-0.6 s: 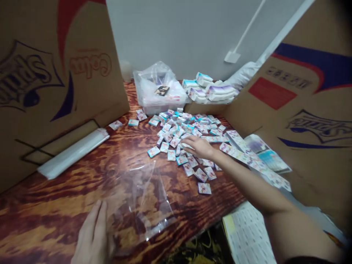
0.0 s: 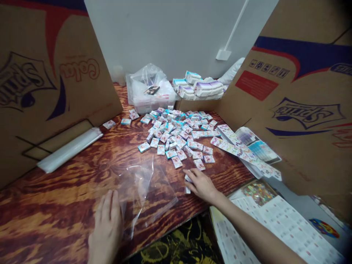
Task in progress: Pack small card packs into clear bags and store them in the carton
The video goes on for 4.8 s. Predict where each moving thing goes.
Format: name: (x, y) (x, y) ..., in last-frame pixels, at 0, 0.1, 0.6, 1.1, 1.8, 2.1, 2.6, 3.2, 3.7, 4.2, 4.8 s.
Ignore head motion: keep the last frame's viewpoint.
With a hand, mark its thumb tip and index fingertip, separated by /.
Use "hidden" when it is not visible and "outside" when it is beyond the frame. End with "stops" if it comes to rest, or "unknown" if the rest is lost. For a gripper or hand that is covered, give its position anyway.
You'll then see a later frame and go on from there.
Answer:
clear plastic bag: (140, 192) (142, 192) (136, 198) (142, 193) (145, 192) (147, 192) (144, 195) (142, 192) (135, 196) (135, 197) (138, 197)
stack of purple card packs: (188, 183) (185, 185) (179, 198) (174, 163) (177, 170) (177, 169) (175, 169) (146, 213) (152, 176) (147, 181) (147, 181)
stack of blue card packs: hidden hidden hidden hidden hidden hidden hidden hidden (170, 155) (160, 150) (153, 139)
left hand: (114, 216)/(118, 195) (116, 215)/(119, 195) (113, 217)/(113, 197) (111, 219)/(117, 199) (115, 221)/(122, 196) (114, 223)/(122, 197) (114, 222)/(123, 197) (122, 216)/(133, 188) (120, 229)/(137, 198) (109, 233)/(125, 201) (111, 232)/(125, 201)
right hand: (187, 181)/(184, 170) (182, 189)/(180, 175) (180, 203)/(176, 189) (175, 169)/(173, 156) (179, 178)/(177, 168) (179, 176)/(177, 168) (179, 176)/(175, 169) (156, 224)/(146, 214) (159, 188)/(155, 176) (163, 152)/(163, 143) (153, 143)/(156, 134)

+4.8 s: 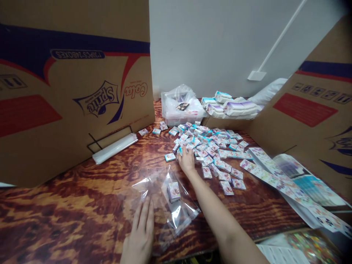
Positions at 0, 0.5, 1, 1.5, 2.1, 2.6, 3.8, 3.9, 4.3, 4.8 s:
stack of blue card packs: (181, 151) (186, 167) (187, 165) (187, 164) (186, 166) (187, 166) (168, 206) (165, 198) (168, 194) (168, 194)
left hand: (140, 232)/(155, 206) (139, 234)/(154, 207) (140, 236)/(155, 208) (139, 235)/(154, 209) (139, 237)/(155, 209) (141, 236)/(156, 208) (149, 239)/(162, 210) (149, 241)/(161, 211) (150, 240)/(162, 211) (141, 236)/(157, 205)
right hand: (180, 155)/(184, 147) (188, 170)/(186, 159) (187, 167)/(187, 157) (185, 167)/(189, 158) (185, 172)/(187, 161) (188, 171)/(185, 163) (170, 223)/(162, 208) (166, 212)/(160, 199) (170, 222)/(160, 212) (178, 173)/(174, 173)

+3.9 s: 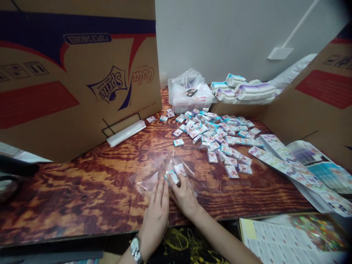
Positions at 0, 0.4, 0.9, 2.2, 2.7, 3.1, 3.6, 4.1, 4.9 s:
stack of purple card packs: hidden hidden hidden (188, 127) (193, 139) (193, 146) (193, 147) (194, 148) (176, 191)
left hand: (158, 207)/(168, 183) (158, 206)/(169, 183) (151, 202)/(164, 178) unknown
right hand: (172, 187)/(167, 176) (176, 195)/(167, 187) (183, 154)/(180, 155) (185, 132)/(183, 126) (195, 143)/(193, 138) (190, 148)/(193, 142) (189, 149)/(193, 137) (195, 154)/(191, 145) (178, 203)/(170, 190)

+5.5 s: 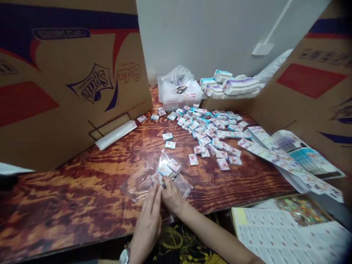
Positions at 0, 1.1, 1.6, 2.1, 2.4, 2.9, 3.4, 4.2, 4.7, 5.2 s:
stack of blue card packs: (170, 145) (165, 137) (179, 115) (172, 134) (170, 134) (172, 137) (176, 144) (179, 140) stops
right hand: (162, 187)/(155, 177) (167, 140)/(161, 133) (177, 122)/(175, 114) (172, 133)/(174, 126) (166, 138)/(170, 127) (170, 142)/(167, 128) (176, 143)/(170, 147) (182, 140)/(181, 136) (172, 143)/(174, 133) (175, 143)/(177, 133)

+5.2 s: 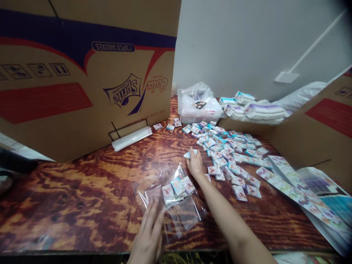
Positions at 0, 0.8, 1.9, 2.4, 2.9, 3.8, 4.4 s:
clear plastic bag: (169, 199) (174, 202) (166, 203) (166, 204) (166, 201) (163, 204) (163, 206)
stack of blue card packs: (190, 155) (193, 154) (155, 208) (157, 207) (155, 198) stops
left hand: (153, 227)/(165, 209) (151, 233)/(160, 213) (148, 245)/(155, 220) (147, 245)/(154, 219) (146, 247)/(159, 225) (146, 247)/(159, 225) (144, 244)/(156, 232)
right hand: (188, 159)/(192, 148) (194, 163)/(193, 151) (160, 226)/(157, 208) (157, 231)/(152, 225) (159, 228)/(154, 220) (184, 202)/(180, 200) (204, 202)/(202, 198)

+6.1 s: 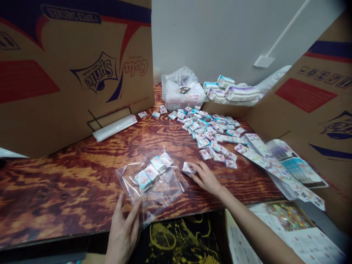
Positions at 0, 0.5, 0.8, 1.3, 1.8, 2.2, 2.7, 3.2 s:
stack of purple card packs: (189, 169) (190, 168) (189, 168) (150, 207) (141, 201) (143, 201) (140, 197) (134, 197)
left hand: (135, 215)/(141, 201) (136, 217)/(141, 203) (137, 215)/(142, 202) (132, 216)/(133, 203) (131, 214)/(126, 199) (130, 206)/(133, 199) (130, 206)/(133, 201) (128, 213)/(124, 204)
right hand: (192, 175)/(188, 163) (194, 174)/(190, 166) (192, 177)/(189, 167) (158, 218)/(147, 206) (150, 208)/(138, 200) (152, 209)/(141, 203) (148, 204)/(138, 197) (141, 207)/(134, 196)

